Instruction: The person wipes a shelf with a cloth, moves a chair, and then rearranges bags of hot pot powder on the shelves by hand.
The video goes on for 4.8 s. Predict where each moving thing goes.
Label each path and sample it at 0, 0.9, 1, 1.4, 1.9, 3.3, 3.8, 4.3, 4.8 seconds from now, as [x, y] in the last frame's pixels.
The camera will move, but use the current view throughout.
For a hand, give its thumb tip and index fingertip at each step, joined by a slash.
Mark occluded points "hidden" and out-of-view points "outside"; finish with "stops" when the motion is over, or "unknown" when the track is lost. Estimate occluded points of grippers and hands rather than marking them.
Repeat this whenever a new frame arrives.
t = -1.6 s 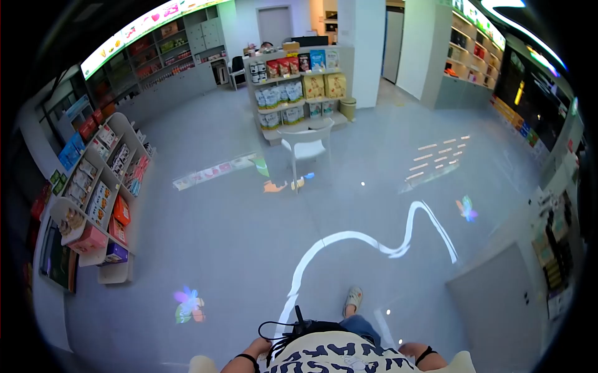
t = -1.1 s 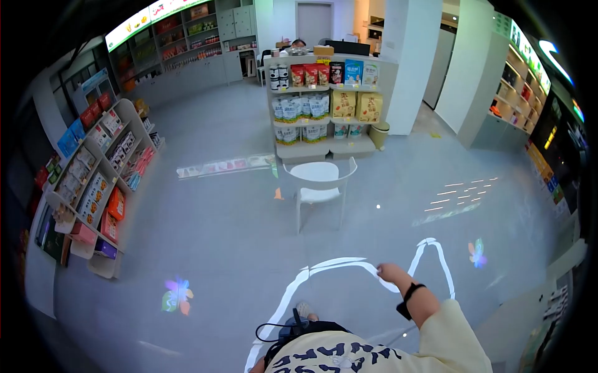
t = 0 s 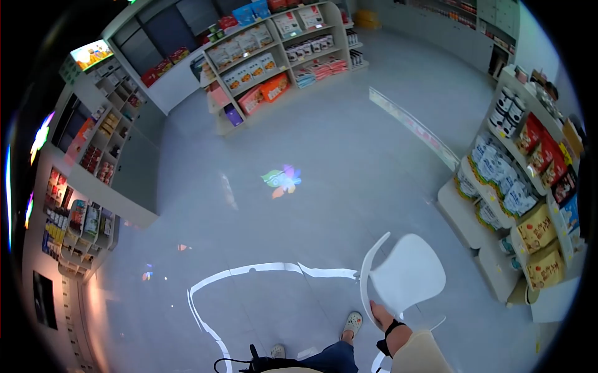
white plastic chair: [404, 277] [300, 278] [252, 272] [168, 252] [120, 248] [100, 239] [98, 220] [103, 192] [103, 171]
left hand: [291, 350]/[289, 354] outside unknown
right hand: [371, 299]/[368, 309] [255, 318]/[256, 324] unknown

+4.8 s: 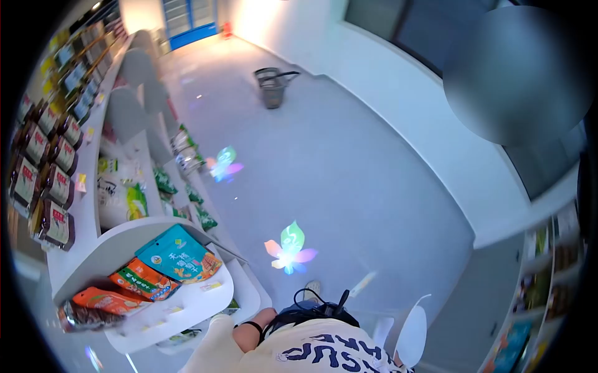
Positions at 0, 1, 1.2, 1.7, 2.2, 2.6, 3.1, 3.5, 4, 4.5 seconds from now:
white plastic chair: [410, 336] [268, 97] [243, 91] [221, 91] [222, 93] [218, 88] [220, 93] [206, 79] hidden hidden
small crumpled cloth: hidden hidden hidden hidden [258, 99] [207, 114] [180, 128] [205, 136] [165, 108] [185, 107]
left hand: [277, 319]/[276, 318] [269, 189]/[271, 195] [257, 165]/[259, 171] [274, 111]/[276, 113] [247, 103]/[250, 105] [201, 115]/[203, 118] [175, 128]/[177, 132] [193, 141]/[197, 146] [166, 105]/[167, 109] [179, 107]/[179, 109]
right hand: [385, 340]/[380, 349] [280, 105]/[293, 108] [254, 92]/[266, 94] [237, 78]/[240, 80] [243, 78]/[244, 78] [232, 87]/[232, 88] [243, 91]/[246, 92] [227, 53]/[229, 57] [157, 82]/[153, 88] [158, 118]/[152, 123]

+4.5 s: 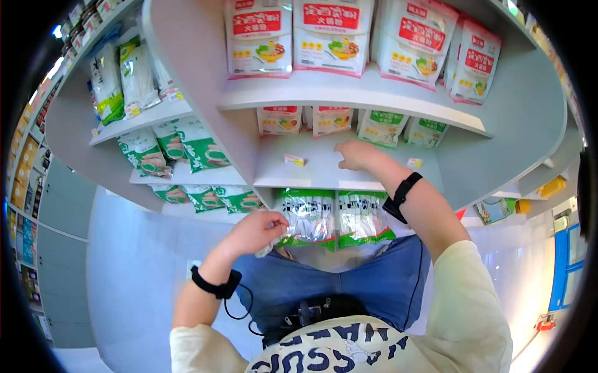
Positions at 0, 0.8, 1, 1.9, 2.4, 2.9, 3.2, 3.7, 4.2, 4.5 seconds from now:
small crumpled cloth: [267, 246] [245, 228] [255, 226] [259, 144] [256, 137] [254, 133] [259, 125] [254, 127] [351, 66] [256, 90]
red and white hot pot noodle bag: hidden hidden hidden [278, 19] [258, 27] [260, 32] [257, 30] [259, 26] [257, 24] [259, 29]
left hand: [283, 227]/[284, 226] [246, 215]/[251, 215] [258, 212]/[261, 211] [266, 131]/[261, 122] [250, 92]/[247, 78] [265, 88]/[262, 76] [270, 82]/[265, 73] [265, 85]/[257, 79] [247, 71]/[252, 63] [235, 61]/[245, 51]
right hand: [341, 164]/[337, 148] [336, 115]/[344, 111] [339, 118]/[347, 111] [287, 17]/[295, 12] [277, 26]/[283, 18] [282, 75]/[287, 66] [282, 66]/[285, 55] [328, 75]/[329, 60] [356, 77]/[358, 67] [272, 98]/[271, 92]

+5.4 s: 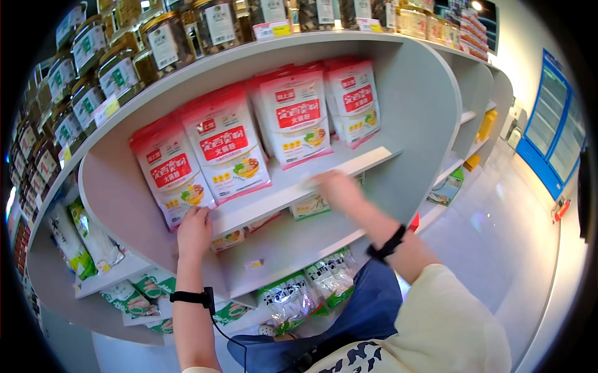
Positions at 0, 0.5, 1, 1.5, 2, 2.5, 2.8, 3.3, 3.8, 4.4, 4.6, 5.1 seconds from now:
small crumpled cloth: [313, 183] [317, 180] [348, 147] [360, 143] [333, 250] [337, 268] [322, 259] [298, 228] [266, 185] [256, 165] [264, 176] [261, 183]
red and white hot pot noodle bag: [174, 176] [174, 176] [174, 176] [174, 176] [174, 176] [174, 176] [174, 176] [174, 176] [174, 176] [174, 176] [174, 176] [170, 194]
red and white hot pot noodle bag: hidden hidden hidden hidden hidden hidden [259, 228] [307, 251] [218, 159] [218, 146] [224, 148] [231, 152]
left hand: [207, 219]/[208, 211] [273, 196]/[262, 186] [275, 198]/[263, 188] [286, 212]/[280, 199] [223, 242]/[215, 240] [215, 227]/[209, 227] [239, 238]/[237, 236] [280, 247]/[278, 252] [190, 158]/[187, 155] [247, 202]/[238, 190] [253, 208]/[244, 198] [206, 218]/[185, 208]
right hand: [327, 186]/[319, 180] [336, 177]/[327, 174] [352, 153]/[348, 150] [363, 149]/[362, 146] [331, 249]/[344, 248] [333, 267]/[345, 265] [314, 261]/[316, 255] [315, 284]/[301, 262] [256, 169]/[257, 166] [248, 148]/[250, 135] [251, 158]/[255, 138] [249, 173]/[261, 151]

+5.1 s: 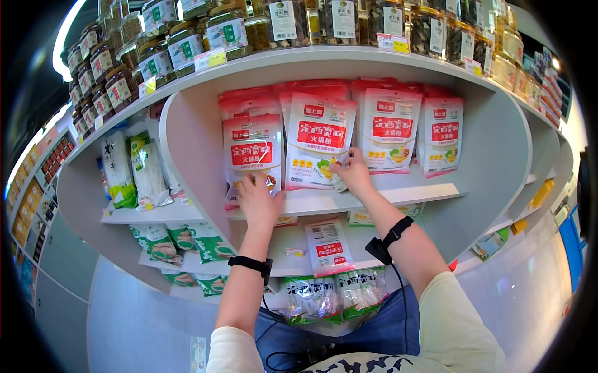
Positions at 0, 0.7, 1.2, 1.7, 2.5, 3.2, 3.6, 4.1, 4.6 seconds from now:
small crumpled cloth: [338, 180] [343, 176] [340, 175] [340, 170] [371, 192] hidden hidden [418, 243] [378, 228]
red and white hot pot noodle bag: [253, 160] [252, 162] [252, 162] [252, 162] [252, 162] [252, 162] [237, 219] [415, 196] [345, 196]
red and white hot pot noodle bag: [320, 142] [314, 137] [317, 135] [315, 133] [325, 154] [328, 153] [328, 154] [305, 156] [305, 156]
stack of red and white noodle bags: [313, 131] [311, 126] [315, 126] [314, 126] [324, 156] [332, 171] [333, 170] [303, 173] [303, 173]
left hand: [277, 195]/[260, 178] [286, 172]/[280, 152] [311, 157]/[295, 140] [311, 152]/[300, 140] [317, 163]/[300, 155] [308, 158]/[293, 157] [310, 155]/[291, 154] [314, 175]/[287, 152] [307, 197]/[298, 173]
right hand: [331, 167]/[348, 151] [325, 160]/[345, 134] [325, 161]/[332, 139] [323, 155]/[340, 130] [337, 164]/[334, 171] [314, 243]/[323, 234] [288, 244]/[291, 241] [417, 212]/[408, 205] [376, 196]/[366, 193]

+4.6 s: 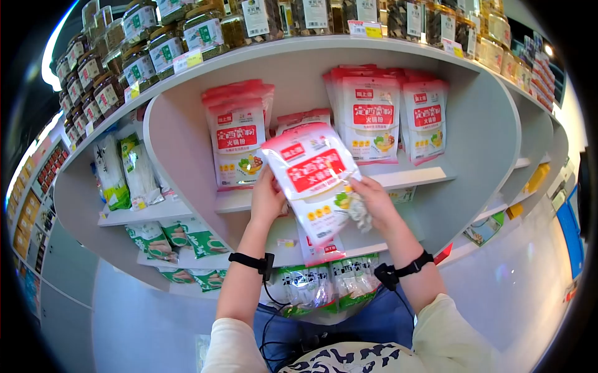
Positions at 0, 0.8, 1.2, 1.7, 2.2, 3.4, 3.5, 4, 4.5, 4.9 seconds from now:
small crumpled cloth: [360, 214] [351, 212] [350, 207] [350, 205] [354, 210] [352, 211] [350, 209] [348, 208] [352, 208] [362, 211]
red and white hot pot noodle bag: [313, 180] [319, 172] [326, 165] [317, 157] [302, 159] [298, 174] [297, 175] [320, 167] [328, 161] [339, 164]
stack of red and white noodle bags: [238, 136] [238, 136] [241, 130] [241, 131] [246, 131] [250, 137] [253, 137] [244, 159] [247, 165] [242, 159]
left hand: [288, 186]/[278, 163] [273, 184]/[264, 165] [235, 156]/[240, 150] [247, 139]/[214, 132] [245, 132]/[233, 128] [249, 137]/[247, 129] [250, 141]/[246, 133] [243, 148]/[233, 155] [272, 150]/[259, 137] [262, 142]/[245, 125]

